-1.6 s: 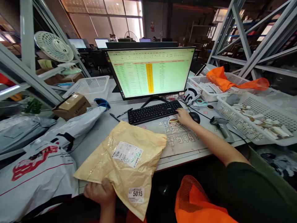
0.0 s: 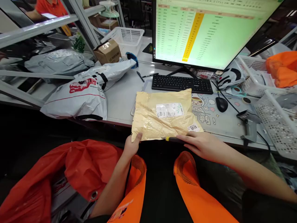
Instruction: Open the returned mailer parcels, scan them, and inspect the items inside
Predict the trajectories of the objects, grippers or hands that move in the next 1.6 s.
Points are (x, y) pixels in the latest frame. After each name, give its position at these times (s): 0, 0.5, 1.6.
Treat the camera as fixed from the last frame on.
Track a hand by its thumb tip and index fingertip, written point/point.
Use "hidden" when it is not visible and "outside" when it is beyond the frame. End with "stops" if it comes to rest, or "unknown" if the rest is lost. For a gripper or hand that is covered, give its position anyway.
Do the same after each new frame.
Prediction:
yellow padded mailer: (165, 116) (159, 116) (154, 119)
black and yellow utility knife: (175, 140) (208, 144) (218, 123)
left hand: (142, 132)/(142, 137) (129, 126)/(132, 125) (151, 139)/(154, 141)
right hand: (188, 145)/(177, 137) (215, 149)/(204, 141) (159, 130)/(163, 131)

